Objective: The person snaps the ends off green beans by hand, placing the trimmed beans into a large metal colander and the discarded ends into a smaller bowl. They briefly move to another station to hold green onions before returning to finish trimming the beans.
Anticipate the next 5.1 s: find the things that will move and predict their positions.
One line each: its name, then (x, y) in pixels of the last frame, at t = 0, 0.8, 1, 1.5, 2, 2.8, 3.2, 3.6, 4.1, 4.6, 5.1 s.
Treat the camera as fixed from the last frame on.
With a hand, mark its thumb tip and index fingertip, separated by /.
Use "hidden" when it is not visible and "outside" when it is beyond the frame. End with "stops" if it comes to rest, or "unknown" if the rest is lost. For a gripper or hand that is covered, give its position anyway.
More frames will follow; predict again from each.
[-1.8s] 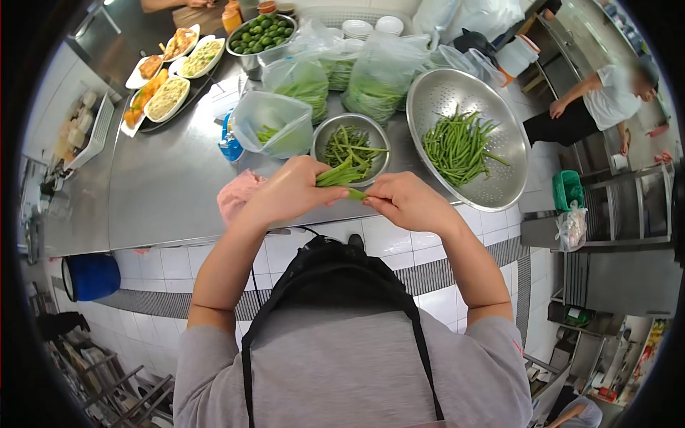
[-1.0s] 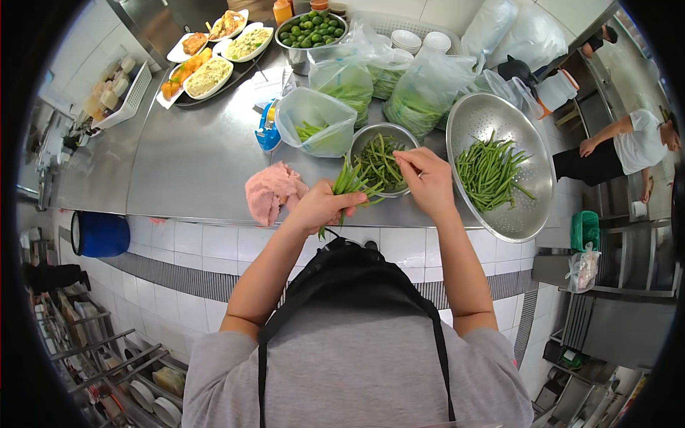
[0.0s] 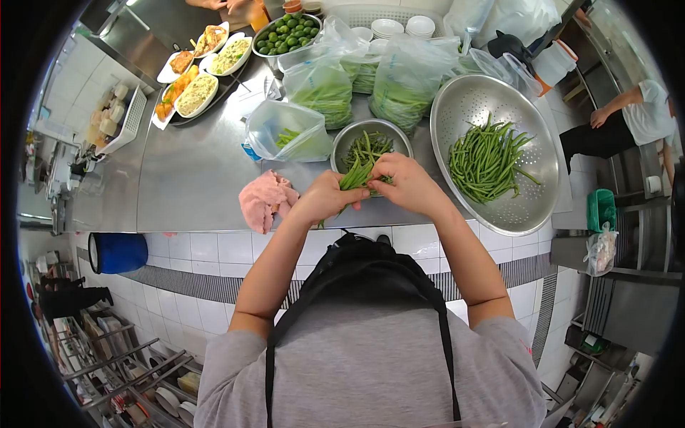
left hand: (367, 191)/(363, 196) (364, 191)/(361, 197) (362, 190)/(360, 199) (359, 191)/(352, 203) (330, 182)/(324, 184) (333, 182)/(330, 179) (325, 183)/(324, 178) (328, 184)/(326, 180) (349, 187)/(340, 197) (367, 187)/(358, 199) (357, 179)/(354, 193)
right hand: (374, 182)/(374, 177) (376, 179)/(367, 170) (373, 185)/(369, 181) (381, 161)/(379, 153) (363, 188)/(362, 173) (362, 185)/(360, 178) (369, 184)/(366, 176) (363, 195)/(366, 190) (384, 161)/(384, 145) (361, 182)/(359, 175) (370, 163)/(366, 152)

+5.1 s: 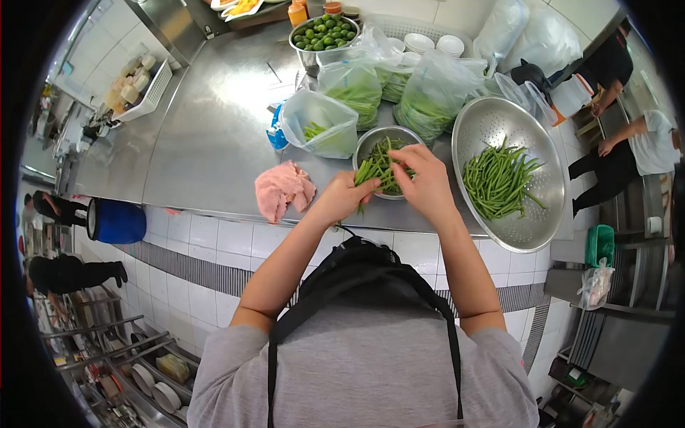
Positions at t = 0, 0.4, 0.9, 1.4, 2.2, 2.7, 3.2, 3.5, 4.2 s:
bunch of green beans: (364, 177) (366, 178) (363, 174) (368, 171) (365, 174) (354, 171) (353, 172) (350, 170) (360, 168)
left hand: (379, 178)/(374, 191) (376, 184)/(367, 193) (369, 156)/(378, 150) (380, 158)/(389, 151) (369, 153)/(380, 146) (355, 149)/(362, 139) (352, 153)/(359, 143) (351, 151)/(358, 141) (359, 148)/(368, 139)
right hand: (395, 164)/(393, 153) (382, 174)/(380, 167) (409, 177)/(407, 171) (399, 179)/(400, 177) (399, 157)/(398, 157) (388, 185)/(388, 174) (400, 158)/(404, 159) (392, 167)/(391, 157) (386, 167)/(387, 168)

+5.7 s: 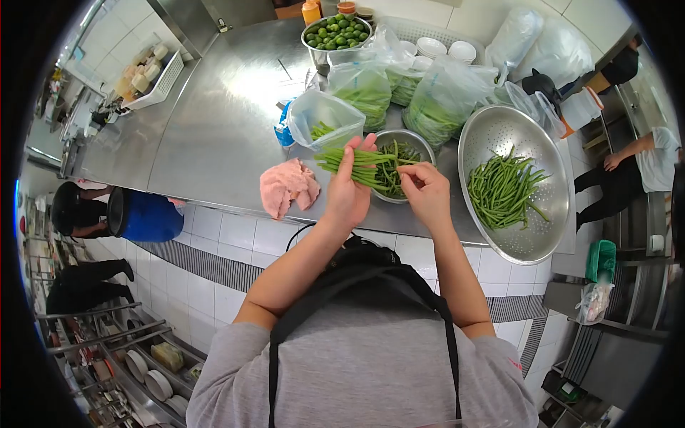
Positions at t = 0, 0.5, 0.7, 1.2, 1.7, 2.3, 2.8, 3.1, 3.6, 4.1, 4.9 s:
bunch of green beans: (355, 165) (369, 168) (370, 171) (358, 162) (349, 164) (365, 185) (314, 205) (276, 230) (187, 293) (139, 270) (85, 247)
left hand: (345, 146)/(358, 135) (355, 146)/(370, 134) (358, 154)/(374, 141) (345, 144)/(360, 134) (332, 134)/(340, 144) (358, 170)/(372, 181) (306, 184)/(322, 195) (280, 220)/(289, 230) (192, 300)/(192, 296) (141, 278)/(149, 280) (88, 253)/(92, 257)
right hand: (402, 174)/(402, 166) (392, 179)/(391, 178) (400, 169)/(400, 167) (393, 176)/(386, 188) (412, 156)/(413, 149) (378, 182)/(385, 178) (355, 195)/(342, 181) (299, 208)/(274, 208) (173, 282)/(176, 291) (128, 252)/(133, 262) (80, 243)/(82, 246)

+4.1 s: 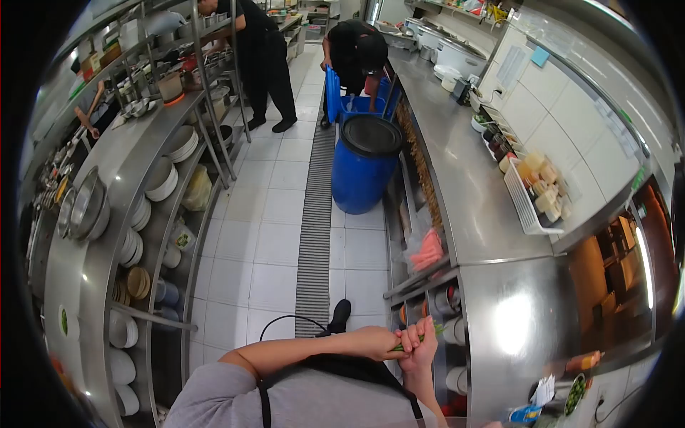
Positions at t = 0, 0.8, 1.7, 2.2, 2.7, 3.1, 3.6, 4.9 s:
bunch of green beans: (413, 341) (355, 112) (372, 81) (377, 80) (382, 81) (380, 78) (365, 72) (363, 74)
left hand: (408, 353)/(393, 347) (348, 120)/(341, 125) (366, 82)/(361, 85) (371, 81)/(366, 85) (371, 93)/(372, 96) (360, 91)/(361, 94) (361, 76)/(362, 78) (368, 73)/(369, 76)
right hand: (433, 314)/(423, 328) (358, 100)/(356, 105) (377, 77)/(374, 78) (381, 77)/(378, 77) (386, 81)/(383, 81) (386, 77)/(383, 78) (374, 72)/(369, 72) (374, 74)/(368, 75)

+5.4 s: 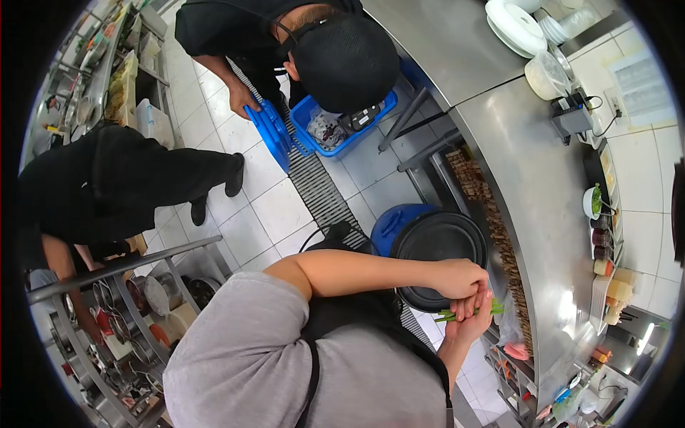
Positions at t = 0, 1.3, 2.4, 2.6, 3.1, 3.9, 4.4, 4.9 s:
bunch of green beans: (467, 312) (466, 284) (471, 262) (470, 258) (468, 254) (458, 292) (453, 301) (456, 330)
left hand: (475, 284)/(478, 288) (457, 295)/(456, 283) unknown
right hand: (491, 289)/(478, 301) (486, 256)/(466, 264) (488, 239)/(467, 247) (486, 235)/(467, 245) (484, 228)/(465, 226) (479, 271)/(457, 273) (474, 279)/(454, 271) (478, 312)/(459, 309)

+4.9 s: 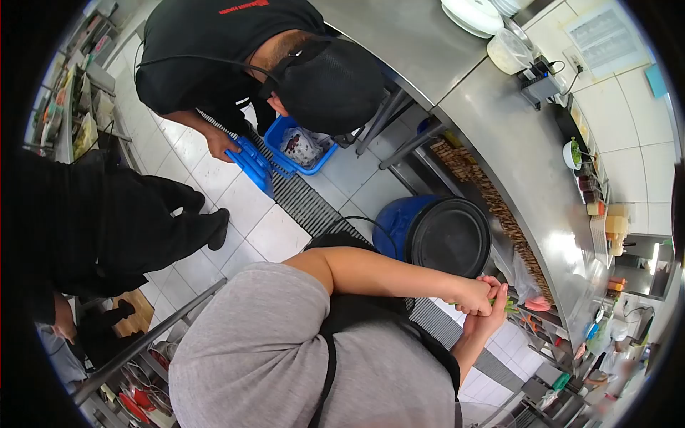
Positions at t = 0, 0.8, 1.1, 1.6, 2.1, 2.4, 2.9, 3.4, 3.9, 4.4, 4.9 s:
bunch of green beans: (493, 304) (491, 288) (488, 283) (485, 279) (484, 279) (484, 283) (489, 280) (487, 272) (493, 280) (522, 334) (500, 423)
right hand: (507, 284)/(491, 286) (508, 267)/(490, 269) (504, 259)/(487, 263) (501, 256)/(483, 256) (499, 255)/(480, 253) (500, 260)/(482, 259) (504, 257)/(487, 267) (504, 248)/(485, 257) (508, 257)/(489, 258) (540, 325)/(524, 328) (513, 419)/(505, 420)

